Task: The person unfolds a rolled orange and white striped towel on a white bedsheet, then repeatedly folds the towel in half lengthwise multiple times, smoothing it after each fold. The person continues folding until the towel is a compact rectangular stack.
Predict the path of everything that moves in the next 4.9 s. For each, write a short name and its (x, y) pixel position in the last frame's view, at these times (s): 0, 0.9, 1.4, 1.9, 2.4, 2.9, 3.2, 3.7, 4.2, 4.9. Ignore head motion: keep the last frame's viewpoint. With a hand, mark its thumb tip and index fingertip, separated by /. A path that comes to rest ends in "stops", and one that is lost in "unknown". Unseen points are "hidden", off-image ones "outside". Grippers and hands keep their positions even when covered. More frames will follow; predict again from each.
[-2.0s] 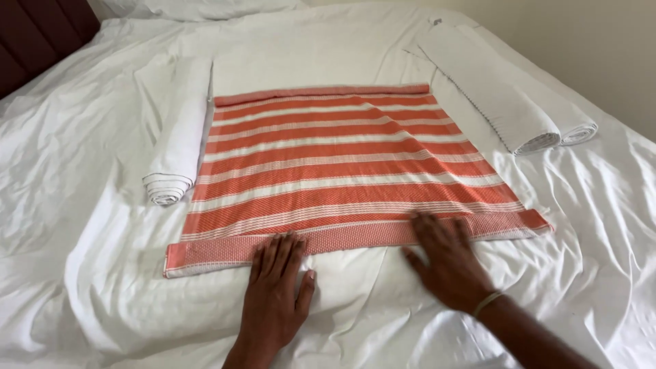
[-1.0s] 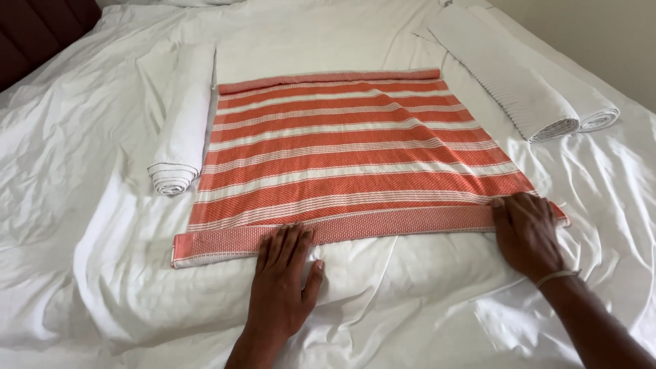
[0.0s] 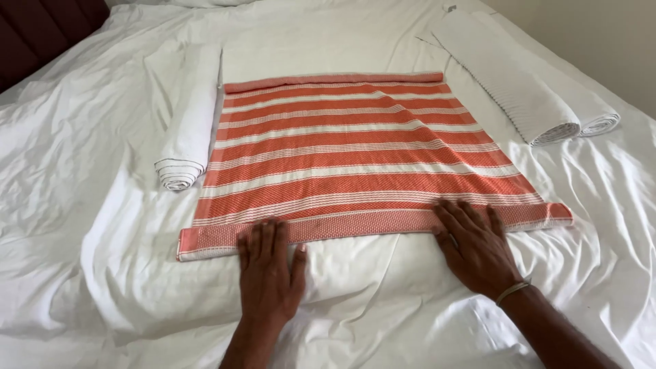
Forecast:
orange and white striped towel: (351, 154) (351, 154) (351, 154) (349, 158) (353, 161) (356, 178) (360, 178) (359, 168) (355, 163) (355, 163)
left hand: (301, 248)/(282, 221) (300, 247)/(276, 214) (306, 255)/(293, 226) (237, 253)/(236, 228) (202, 265)/(214, 235) (177, 290)/(200, 263) (187, 280)/(190, 260) (195, 254)/(185, 253) (203, 249)/(178, 239) (273, 254)/(250, 223)
right hand: (440, 233)/(437, 204) (441, 231)/(441, 198) (427, 242)/(422, 212) (493, 231)/(494, 200) (548, 228)/(537, 208) (575, 249)/(561, 228) (572, 242)/(575, 222) (562, 225)/(575, 225) (563, 218)/(573, 217) (436, 235)/(438, 201)

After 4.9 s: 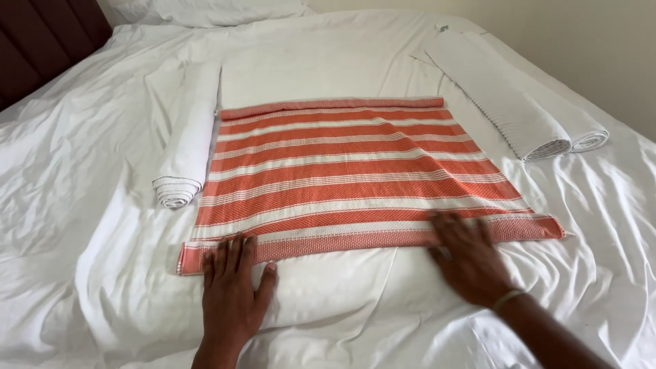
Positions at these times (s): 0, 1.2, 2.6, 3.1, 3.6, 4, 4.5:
left hand: (270, 267)/(247, 236) (229, 272)/(228, 242) (229, 265)/(230, 238) (290, 280)/(284, 248) (242, 266)/(222, 239) (212, 271)/(210, 245) (194, 278)/(203, 252)
right hand: (433, 248)/(435, 214) (498, 239)/(485, 216) outside (368, 273)/(365, 233) (480, 244)/(493, 209) (510, 244)/(508, 215) (530, 243)/(516, 217)

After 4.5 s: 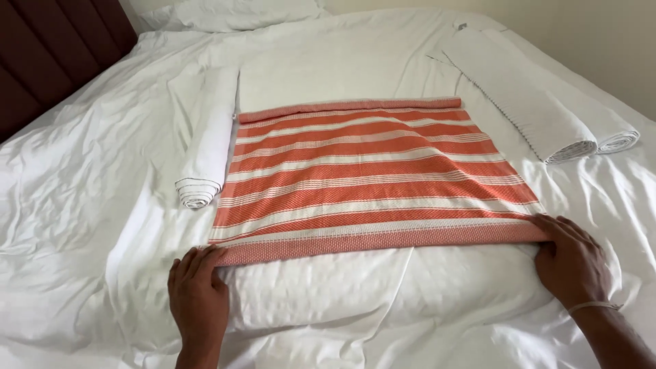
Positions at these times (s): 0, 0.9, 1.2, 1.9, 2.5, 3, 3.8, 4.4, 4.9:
orange and white striped towel: (369, 179) (374, 182) (371, 186) (395, 93) (369, 201) (371, 191) (368, 188) (369, 178) (369, 178)
left hand: (211, 273)/(219, 248) (210, 270)/(216, 246) (194, 276)/(199, 255) (159, 191)/(169, 156) (193, 307)/(210, 277) (192, 293)/(197, 272) (200, 272)/(199, 272) (242, 249)/(222, 229) (286, 195)/(252, 183)
right hand: (551, 243)/(536, 216) (579, 250)/(564, 226) (598, 237)/(586, 226) unknown

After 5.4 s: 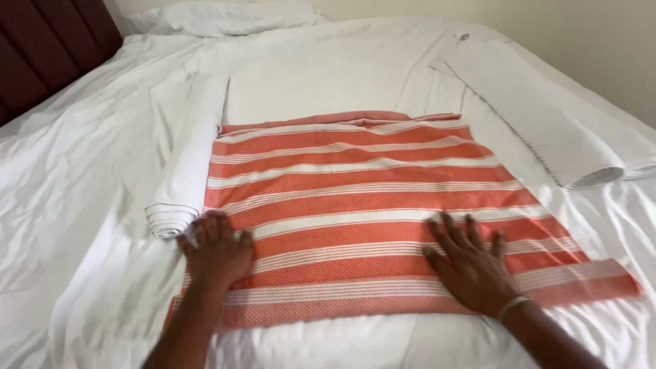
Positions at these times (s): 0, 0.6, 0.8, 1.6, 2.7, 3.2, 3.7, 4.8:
left hand: (250, 236)/(220, 219) (280, 214)/(253, 199) (310, 250)/(285, 226) (309, 293)/(283, 265) (245, 314)/(228, 287) (249, 313)/(229, 287) (249, 318)/(230, 291) (250, 303)/(215, 276)
right hand: (428, 254)/(429, 220) (427, 249)/(433, 216) (424, 251)/(430, 217) (438, 229)/(438, 199) (532, 319)/(522, 286) (611, 275)/(613, 263) (578, 244)/(591, 251) (514, 293)/(498, 262)

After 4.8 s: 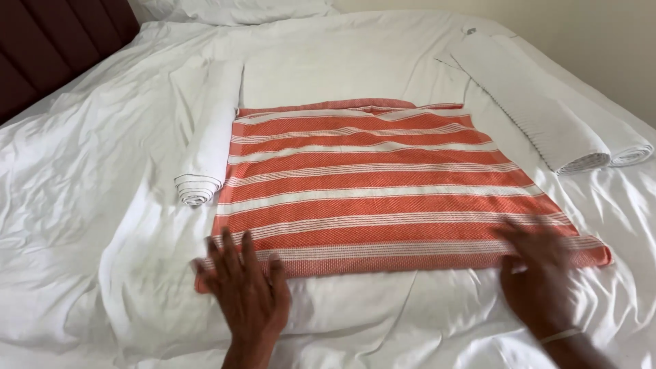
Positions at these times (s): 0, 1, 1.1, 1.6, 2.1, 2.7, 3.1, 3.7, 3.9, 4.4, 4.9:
left hand: (272, 260)/(240, 237) (289, 262)/(258, 243) (290, 261)/(259, 242) (296, 278)/(294, 250) (226, 279)/(230, 262) (197, 273)/(199, 256) (188, 297)/(192, 276) (201, 280)/(201, 267) (206, 272)/(204, 270) (207, 262)/(196, 267) (288, 266)/(274, 235)
right hand: (504, 257)/(490, 230) (523, 217)/(533, 192) (508, 237)/(511, 209) (533, 268)/(526, 239) (574, 263)/(563, 239) (607, 250)/(604, 238) (631, 249)/(625, 240) (607, 240)/(607, 237) (600, 237)/(608, 238) (581, 238)/(599, 238) (487, 249)/(488, 226)

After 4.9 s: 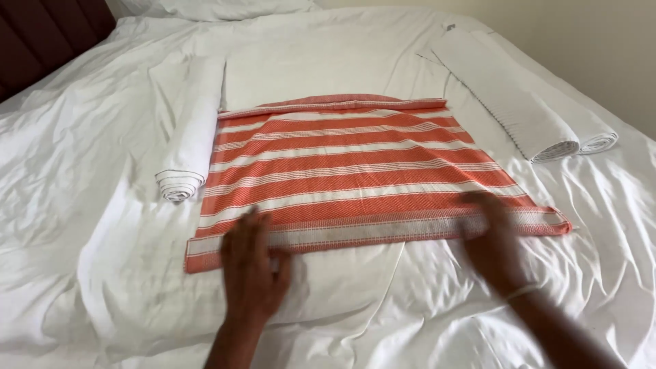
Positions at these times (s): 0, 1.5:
left hand: (274, 249)/(259, 219) (297, 247)/(280, 218)
right hand: (466, 226)/(466, 204) (529, 190)/(540, 178)

